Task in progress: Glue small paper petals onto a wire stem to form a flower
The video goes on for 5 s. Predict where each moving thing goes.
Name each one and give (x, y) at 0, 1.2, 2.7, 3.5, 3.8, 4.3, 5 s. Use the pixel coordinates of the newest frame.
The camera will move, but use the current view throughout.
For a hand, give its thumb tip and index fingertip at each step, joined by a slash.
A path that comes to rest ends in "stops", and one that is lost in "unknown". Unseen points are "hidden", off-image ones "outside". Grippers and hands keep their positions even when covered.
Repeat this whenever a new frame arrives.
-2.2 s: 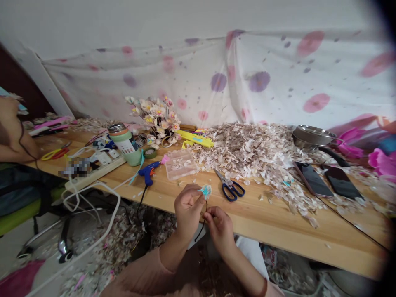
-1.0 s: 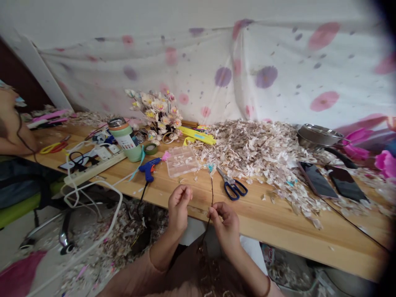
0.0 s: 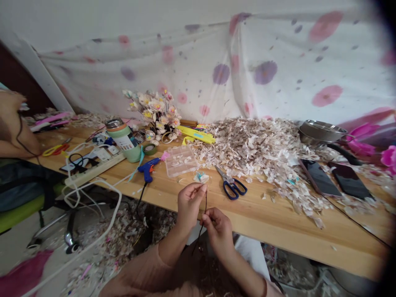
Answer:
wire stem with blue and white flower: (206, 201) (128, 194) (157, 186) (170, 190) (170, 189) (170, 189) (162, 187)
blue hot glue gun: (147, 167) (143, 167) (186, 179) (194, 190) (195, 190) (194, 191) (193, 185)
left hand: (205, 186)/(206, 188) (126, 187)/(129, 187) (158, 181)/(159, 181) (173, 182)/(174, 183) (173, 181)/(173, 183) (173, 181)/(174, 184) (160, 181)/(164, 181)
right hand: (204, 213)/(204, 222) (142, 173)/(152, 166) (186, 193)/(181, 196) (189, 203)/(189, 215) (189, 204)/(189, 220) (188, 205)/(189, 221) (187, 196)/(189, 209)

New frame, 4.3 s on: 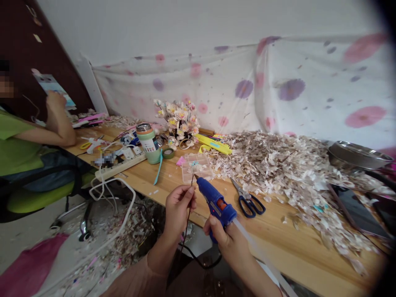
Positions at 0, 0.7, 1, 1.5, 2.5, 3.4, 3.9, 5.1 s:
wire stem with blue and white flower: (190, 196) (183, 192) (126, 185) (140, 190) (175, 186) (192, 176) (196, 179) (195, 179)
blue hot glue gun: (216, 202) (213, 195) (176, 180) (169, 166) (171, 169) stops
left hand: (194, 188)/(194, 191) (183, 187)/(184, 187) (131, 185)/(130, 185) (143, 190)/(143, 190) (176, 184)/(177, 186) (197, 167)/(197, 168) (204, 169)/(202, 171) (202, 168)/(203, 174)
right hand: (209, 215)/(208, 233) (207, 206)/(205, 220) (179, 188)/(186, 185) (165, 168)/(174, 170) (191, 170)/(189, 162) (203, 167)/(203, 166) (208, 169)/(206, 168) (208, 171)/(202, 171)

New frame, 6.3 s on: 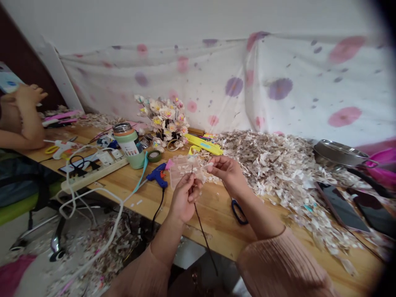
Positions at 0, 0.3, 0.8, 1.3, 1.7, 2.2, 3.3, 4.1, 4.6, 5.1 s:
wire stem with blue and white flower: (192, 185) (201, 185) (204, 187) (204, 188) (204, 190) (201, 190) (193, 190) (160, 198) (163, 186) (160, 186)
left hand: (197, 176)/(195, 179) (205, 177)/(202, 180) (208, 179)/(206, 182) (209, 181)/(207, 185) (209, 182)/(206, 186) (207, 181)/(205, 186) (198, 184)/(199, 184) (167, 190)/(164, 188) (167, 179)/(166, 179) (166, 179)/(165, 180)
right hand: (206, 169)/(210, 166) (207, 169)/(209, 170) (211, 166)/(211, 170) (211, 166)/(212, 168) (211, 167)/(212, 167) (212, 166)/(211, 161) (209, 170)/(211, 171) (207, 165)/(214, 176) (184, 166)/(185, 166) (184, 162)/(184, 163)

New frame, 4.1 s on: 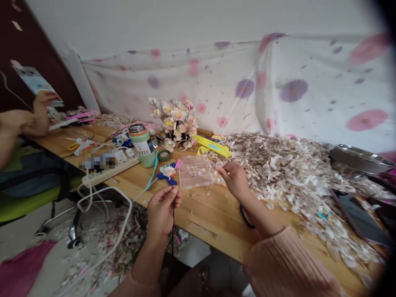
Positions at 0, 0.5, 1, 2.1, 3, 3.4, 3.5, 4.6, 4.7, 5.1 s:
wire stem with blue and white flower: (173, 196) (174, 185) (172, 185) (210, 181) (213, 183) (216, 185) (216, 185) (218, 187) (219, 187) (215, 183)
small white paper petal: hidden hidden hidden (221, 178) (221, 169) (222, 168) (222, 168) (223, 169) (223, 169) hidden
left hand: (179, 190)/(176, 187) (179, 179)/(177, 179) (177, 179)/(176, 180) (217, 176)/(212, 175) (219, 180)/(217, 180) (223, 183)/(221, 182) (223, 183)/(221, 183) (226, 187)/(223, 187) (226, 186)/(223, 186) (222, 182)/(220, 182)
right hand: (216, 167)/(223, 178) (193, 167)/(194, 167) (193, 163)/(193, 164) (218, 181)/(217, 182) (219, 171)/(221, 171) (223, 170)/(224, 168) (224, 170)/(224, 168) (224, 172)/(227, 166) (224, 171)/(227, 165) (226, 169)/(230, 165)

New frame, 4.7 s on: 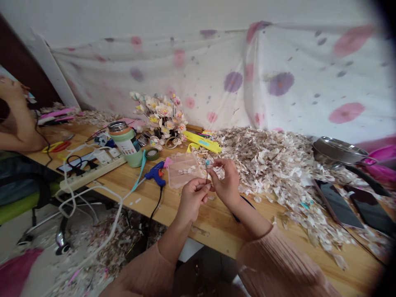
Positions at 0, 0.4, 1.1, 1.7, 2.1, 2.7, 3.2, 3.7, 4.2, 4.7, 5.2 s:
wire stem with blue and white flower: (205, 185) (202, 182) (205, 183) (206, 186) (204, 189) (202, 193) (153, 184) (155, 182) (162, 184) (180, 184) (184, 181)
small white paper petal: hidden hidden hidden hidden hidden hidden hidden hidden (189, 164) (188, 179) (200, 170)
left hand: (212, 184)/(211, 184) (208, 180)/(207, 180) (210, 183)/(209, 185) (210, 187)/(209, 188) (207, 190)/(208, 192) (203, 195)/(206, 197) (157, 177)/(158, 178) (159, 176)/(160, 177) (167, 177)/(167, 179) (184, 180)/(185, 181) (192, 176)/(187, 176)
right hand: (211, 169)/(213, 163) (212, 167)/(216, 162) (205, 177)/(208, 177) (204, 179)/(207, 181) (203, 183)/(206, 184) (201, 187)/(204, 189) (203, 172)/(199, 169) (195, 168)/(196, 167) (189, 164)/(190, 165) (190, 177)/(189, 180) (197, 172)/(198, 171)

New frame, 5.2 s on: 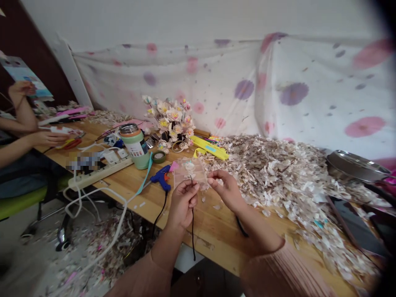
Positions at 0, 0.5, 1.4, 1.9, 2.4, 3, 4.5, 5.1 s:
wire stem with blue and white flower: (192, 190) (196, 193) (205, 193) (207, 195) (208, 196) (208, 196) (214, 200) (207, 198)
left hand: (201, 185)/(195, 184) (203, 188)/(202, 186) (208, 189)/(211, 189) (212, 192)/(213, 192) (213, 193)/(214, 193) (210, 195)/(214, 192) (212, 204)/(211, 193) (208, 194)/(205, 190)
right hand: (205, 181)/(206, 179) (210, 179)/(211, 182) (213, 179)/(213, 183) (215, 180)/(215, 183) (213, 182)/(216, 183) (208, 185)/(211, 189) (217, 196)/(216, 199) (209, 195)/(210, 197)

